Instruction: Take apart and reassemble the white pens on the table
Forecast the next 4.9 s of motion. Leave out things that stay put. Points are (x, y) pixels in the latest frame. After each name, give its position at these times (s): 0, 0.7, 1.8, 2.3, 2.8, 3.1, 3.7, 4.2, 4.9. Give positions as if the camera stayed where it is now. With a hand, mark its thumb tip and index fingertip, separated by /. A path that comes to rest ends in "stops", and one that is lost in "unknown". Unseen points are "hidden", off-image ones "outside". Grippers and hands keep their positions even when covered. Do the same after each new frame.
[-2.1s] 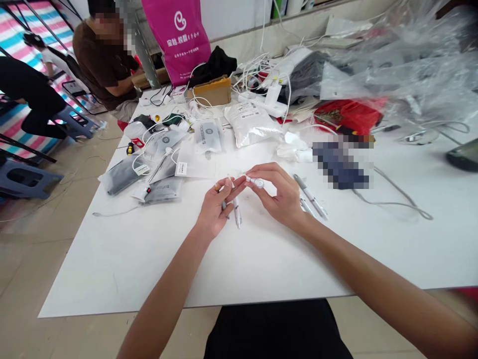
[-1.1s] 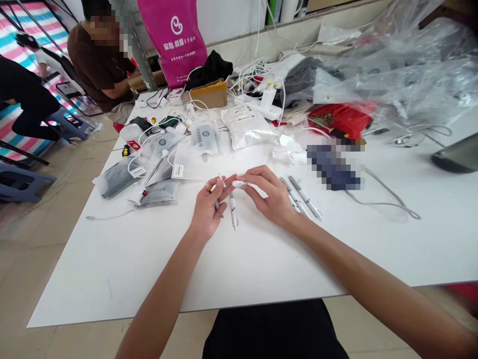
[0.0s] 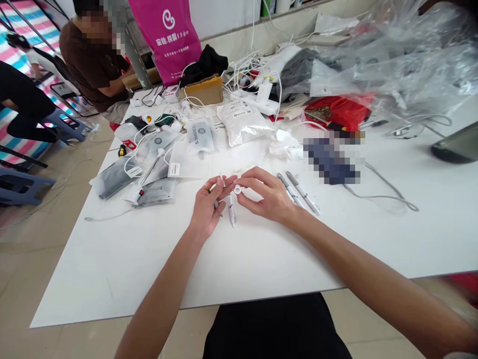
white pen with grey grip: (238, 189) (244, 188) (250, 169) (249, 174) (246, 176) (243, 178) (231, 179) (235, 180) (234, 184)
left hand: (225, 178)/(225, 181) (223, 177)/(225, 181) (233, 183)/(228, 185) (237, 186)/(234, 185) (234, 185)/(231, 184) (233, 185)/(228, 183) (227, 181)/(227, 178) (228, 185)/(233, 180) (225, 191)/(234, 178)
right hand: (240, 190)/(232, 186) (242, 188)/(236, 182) (246, 165)/(249, 170) (245, 166)/(250, 171) (237, 176)/(241, 177) (235, 178)/(240, 179) (232, 181)/(232, 190) (236, 184)/(232, 181) (239, 186)/(231, 184)

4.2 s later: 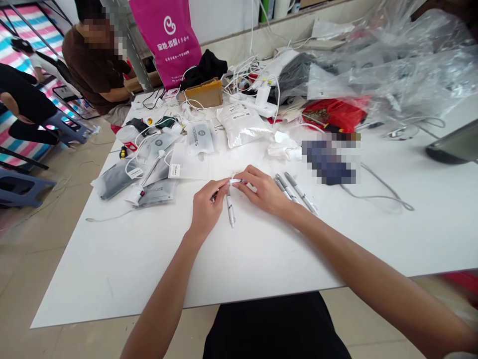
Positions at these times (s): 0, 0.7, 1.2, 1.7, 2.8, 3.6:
right hand: (236, 185)/(232, 183) (239, 187)/(231, 185) (236, 191)/(234, 192) (238, 190)/(232, 191) (235, 193)/(237, 192) (234, 193)/(237, 189)

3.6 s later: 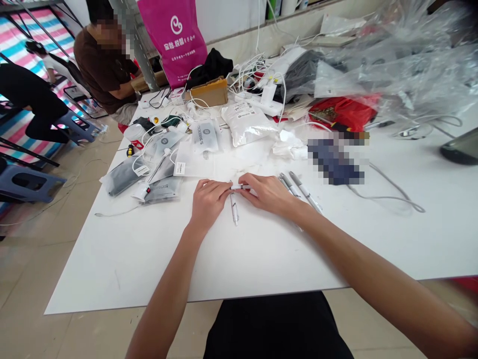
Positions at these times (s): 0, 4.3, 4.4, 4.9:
white pen with grey grip: (238, 186) (270, 165) stops
right hand: (239, 190)/(241, 187) (294, 138)/(285, 161) (295, 138)/(287, 161) (293, 144)/(289, 163)

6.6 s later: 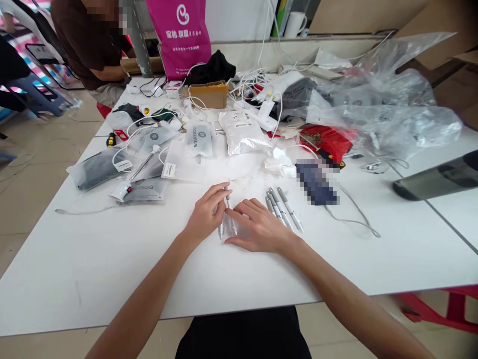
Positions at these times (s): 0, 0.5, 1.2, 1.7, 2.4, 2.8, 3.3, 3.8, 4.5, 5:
white pen with grey grip: (226, 204) (229, 216) (225, 226) (228, 221) stops
white pen barrel: (279, 216) (279, 216) (277, 215) (277, 206) (227, 197) (229, 199) (232, 195) (233, 195) (240, 198) (245, 196)
grey pen grip with refill: (270, 198) (270, 198) (270, 199) (267, 184) (217, 188) (216, 194) (219, 192) (217, 192) (218, 193) (213, 187)
left hand: (223, 199)/(235, 193) (230, 200)/(235, 191) (226, 205)/(234, 196) (223, 200)/(227, 191) (212, 187)/(218, 180) (218, 191)/(213, 190) (219, 191)/(221, 188) (221, 191)/(221, 191) (221, 190)/(219, 195) (207, 182)/(211, 185)
right hand: (226, 239)/(226, 215) (228, 234)/(227, 215) (264, 222)/(274, 219) (279, 214)/(280, 214) (231, 197)/(228, 209) (232, 200)/(231, 213) (235, 198)/(230, 204) (235, 201)/(232, 199) (236, 199)/(235, 198) (240, 194)/(235, 192)

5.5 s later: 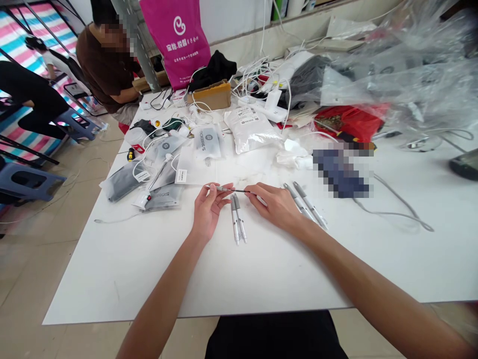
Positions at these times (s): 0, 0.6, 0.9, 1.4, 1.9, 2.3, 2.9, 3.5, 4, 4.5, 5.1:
white pen barrel: (256, 196) (254, 198) (253, 199) (259, 196) (255, 194) (256, 193) (258, 190) (256, 187) (255, 189) (267, 178) (260, 197)
grey pen grip with refill: (223, 189) (226, 193) (226, 196) (214, 188) (217, 190) (217, 190) (222, 192) (228, 196) stops
left hand: (216, 184)/(220, 188) (234, 194)/(230, 191) (238, 197)/(235, 194) (220, 186)/(218, 186) (223, 187)/(226, 189) (222, 186)/(226, 190) (228, 189)/(232, 193) (236, 193)/(241, 196) (240, 198)/(241, 197) stops
right hand: (251, 194)/(246, 193) (249, 196)/(244, 194) (246, 199)/(242, 196) (252, 192)/(249, 192) (249, 197)/(249, 189) (251, 193)/(244, 189) (249, 193)/(255, 186) (249, 193)/(254, 188) (247, 196)/(253, 191) (263, 176)/(267, 179) (243, 198)/(245, 201)

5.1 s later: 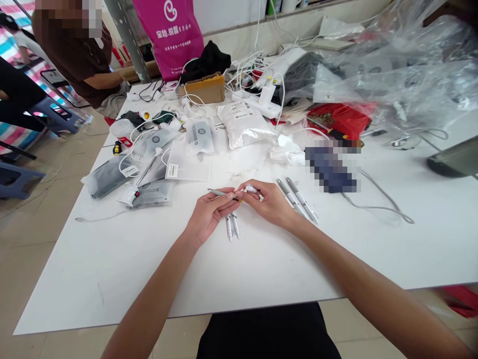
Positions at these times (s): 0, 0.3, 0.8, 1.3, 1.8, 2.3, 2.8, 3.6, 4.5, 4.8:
white pen barrel: (253, 191) (259, 180) (265, 172) (266, 177) (261, 185) (258, 184) (255, 178) (252, 178) (254, 181) (255, 182)
grey pen grip with refill: (220, 193) (224, 194) (219, 191) (224, 194) (224, 194) (223, 193) (222, 192) (208, 186) (211, 192) (207, 191)
left hand: (233, 194)/(234, 190) (234, 194)/(238, 195) (228, 189)/(233, 193) (232, 192)/(238, 197) (234, 194)/(238, 198) (234, 194)/(237, 197) (230, 190)/(237, 191) (218, 182)/(221, 183) (228, 189)/(230, 185) (224, 185)/(237, 185)
right hand: (237, 192)/(238, 196) (243, 185)/(243, 191) (257, 170)/(257, 177) (249, 179)/(247, 184) (242, 188)/(243, 191) (241, 190)/(242, 193) (245, 180)/(253, 193) (243, 180)/(255, 195) (244, 181)/(252, 193) (245, 181)/(248, 192)

